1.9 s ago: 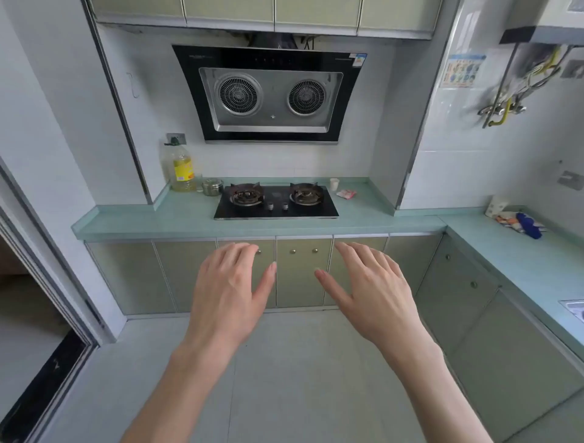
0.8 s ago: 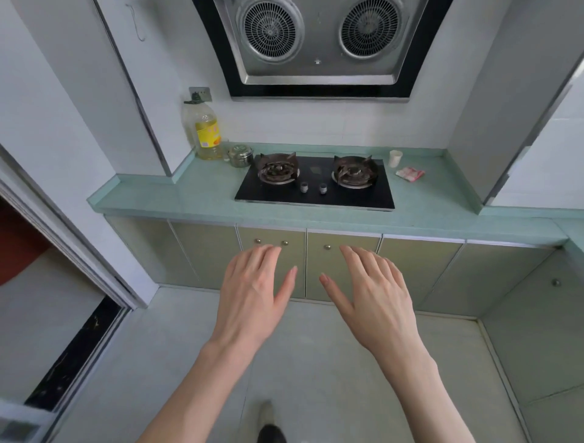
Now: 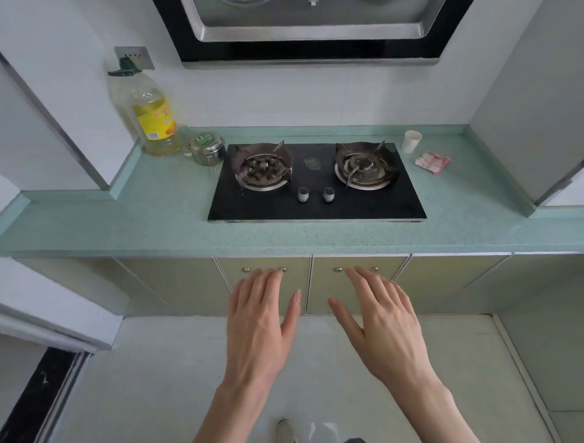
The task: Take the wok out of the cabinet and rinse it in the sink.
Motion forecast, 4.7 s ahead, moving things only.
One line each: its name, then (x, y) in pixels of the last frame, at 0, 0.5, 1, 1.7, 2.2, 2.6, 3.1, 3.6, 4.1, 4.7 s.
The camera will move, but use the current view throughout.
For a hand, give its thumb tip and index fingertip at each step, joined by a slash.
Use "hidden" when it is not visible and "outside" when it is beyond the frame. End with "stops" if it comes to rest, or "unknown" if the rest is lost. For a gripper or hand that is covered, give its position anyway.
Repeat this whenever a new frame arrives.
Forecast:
olive-green cabinet door: (276, 285) (276, 285) (276, 285) (265, 284) (255, 296) (241, 308) (229, 316) (220, 315) (207, 317) (207, 317)
olive-green cabinet door: (347, 285) (347, 285) (347, 285) (362, 283) (374, 298) (374, 307) (385, 313) (399, 316) (420, 317) (420, 317)
left hand: (293, 291)/(278, 276) (295, 271)/(286, 263) (301, 265)/(301, 257) (305, 265)/(302, 255) (290, 294)/(285, 298) (253, 329)/(247, 323) (230, 357)/(208, 329) (226, 359)/(201, 334) (274, 314)/(261, 303) (307, 301)/(295, 292)
right hand: (337, 299)/(352, 276) (329, 279)/(341, 268) (323, 256)/(319, 262) (322, 260)/(320, 258) (339, 296)/(342, 305) (362, 322)/(362, 329) (399, 345)/(397, 324) (419, 355)/(434, 327) (390, 321)/(400, 304) (358, 291)/(371, 285)

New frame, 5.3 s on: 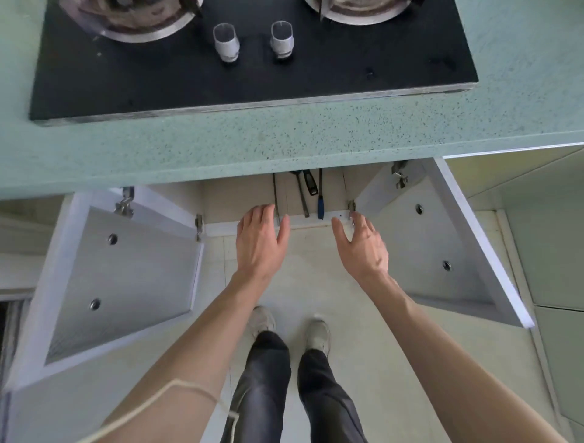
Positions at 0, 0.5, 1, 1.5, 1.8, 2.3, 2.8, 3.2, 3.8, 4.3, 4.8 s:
black wok with long handle: (309, 181) (309, 181) (309, 181) (292, 162) (289, 170) (284, 198) (255, 256) outside hidden hidden hidden
left hand: (283, 218)/(272, 211) (290, 199)/(285, 194) (294, 175)/(298, 180) (303, 171)/(311, 178) (305, 185)/(308, 193) (307, 242)/(309, 251) (298, 301)/(300, 318) (276, 415)/(278, 441) outside outside outside
right hand: (336, 219)/(353, 214) (317, 195)/(330, 193) (312, 177)/(312, 184) (305, 180)/(301, 185) (305, 199)/(304, 208) (308, 263)/(307, 279) (300, 340)/(299, 371) outside outside outside unknown

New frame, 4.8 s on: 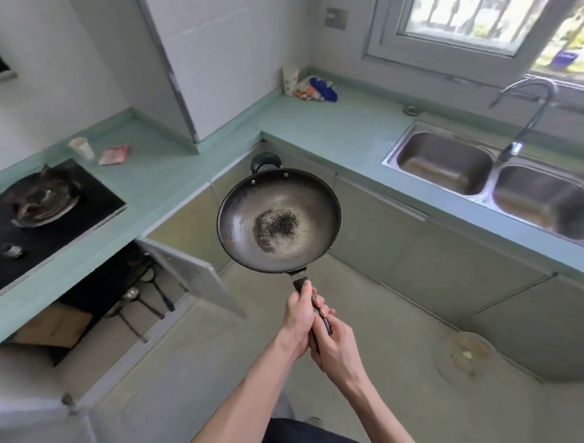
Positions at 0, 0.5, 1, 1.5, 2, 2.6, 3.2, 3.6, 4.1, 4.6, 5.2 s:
black wok with long handle: (279, 221) (364, 167) (411, 127) (455, 116) (467, 122) (471, 114) (464, 120) (464, 123) (470, 123) (476, 124) (475, 125)
chrome faucet lever: (506, 155) (506, 155) (506, 155) (506, 155) (506, 155) (506, 155) (506, 155) (506, 155) (515, 149) (513, 150) (517, 145)
left hand: (309, 283)/(313, 295) (369, 230)/(371, 240) (404, 188)/(403, 195) (443, 172)/(442, 178) (455, 170)/(454, 174) (451, 163)/(449, 167) (445, 172)/(448, 180) (442, 173)/(445, 176) (444, 166)/(443, 178) (447, 168)/(448, 176) (450, 171)/(448, 181)
right hand: (315, 317)/(320, 339) (369, 256)/(357, 256) (396, 204)/(387, 199) (439, 179)/(429, 183) (454, 173)/(443, 176) (450, 164)/(444, 160) (444, 172)/(437, 181) (455, 169)/(451, 183) (521, 139)/(517, 156) (515, 146)/(509, 153) (485, 164)/(481, 173)

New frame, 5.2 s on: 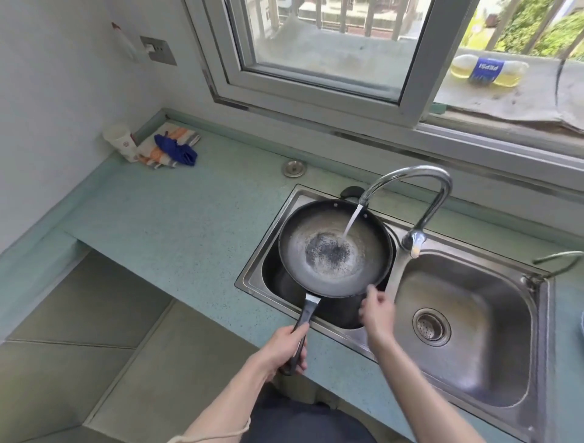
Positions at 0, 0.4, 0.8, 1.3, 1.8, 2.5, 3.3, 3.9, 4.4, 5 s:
black wok with long handle: (335, 248) (328, 247) (321, 249) (315, 242) (313, 236) (308, 242) (305, 247) (314, 241) (326, 246) (313, 237)
left hand: (309, 323)/(306, 342) (301, 317)/(302, 342) (285, 319)/(290, 345) (287, 313)/(283, 339) (284, 315)/(276, 331) (273, 320)/(274, 336) (274, 328)/(265, 350) (283, 322)/(274, 340) (290, 328)/(282, 346) (281, 320)/(274, 336)
right hand: (369, 288)/(365, 301) (302, 302)/(292, 315) (293, 302)/(284, 312) (303, 293)/(283, 310) (281, 283)/(277, 294) (277, 295)/(271, 305) (278, 289)/(273, 302) (285, 283)/(281, 295) (295, 289)/(291, 300) (283, 282)/(280, 294)

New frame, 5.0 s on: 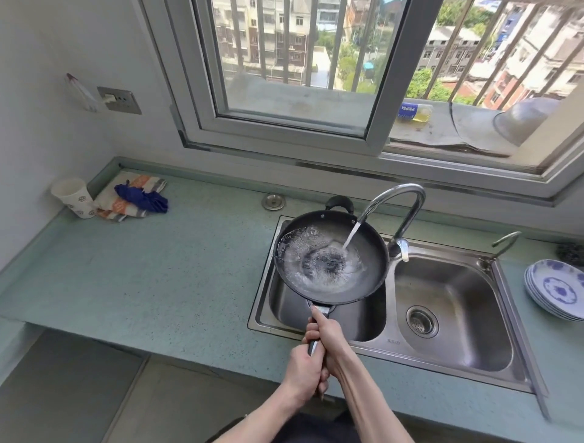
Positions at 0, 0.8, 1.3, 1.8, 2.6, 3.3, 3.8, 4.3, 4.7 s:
black wok with long handle: (331, 258) (330, 268) (328, 255) (333, 268) (321, 258) (339, 264) (328, 269) (323, 264) (319, 264)
left hand: (322, 345)/(322, 361) (320, 348)/(321, 366) (322, 345)/(324, 360) (325, 348)/(328, 368) (324, 341)/(330, 361) (328, 359)/(328, 376) (324, 353)/(327, 370) (312, 350)/(307, 358) (301, 347)/(292, 353)
right hand: (309, 307)/(312, 320) (309, 313)/(310, 324) (309, 306)/(309, 320) (314, 315)/(316, 325) (310, 305)/(308, 317) (317, 317)/(318, 331) (311, 314)/(310, 329) (295, 319)/(305, 329) (284, 320)/(302, 330)

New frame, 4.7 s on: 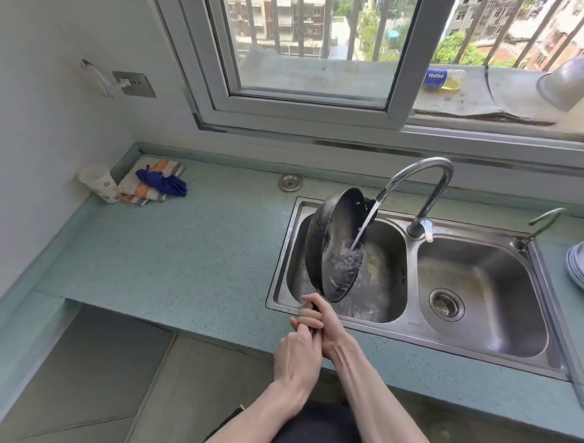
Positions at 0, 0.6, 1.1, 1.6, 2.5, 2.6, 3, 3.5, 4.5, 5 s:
black wok with long handle: (335, 245) (341, 246) (334, 246) (348, 254) (358, 253) (353, 249) (339, 243) (353, 252) (360, 244) (345, 247)
left hand: (317, 327)/(308, 333) (314, 330)/(301, 334) (323, 324)/(324, 350) (338, 334)/(338, 359) (343, 335)/(344, 360) (339, 332)/(339, 358) (337, 325)/(339, 351) (343, 332)/(343, 357) (350, 322)/(351, 347) (345, 326)/(348, 355)
right hand: (300, 300)/(319, 310) (297, 302)/(316, 311) (317, 294)/(316, 308) (329, 304)/(332, 316) (337, 304)/(338, 316) (333, 302)/(334, 313) (327, 296)/(328, 308) (334, 303)/(336, 315) (341, 295)/(342, 307) (331, 300)/(335, 311)

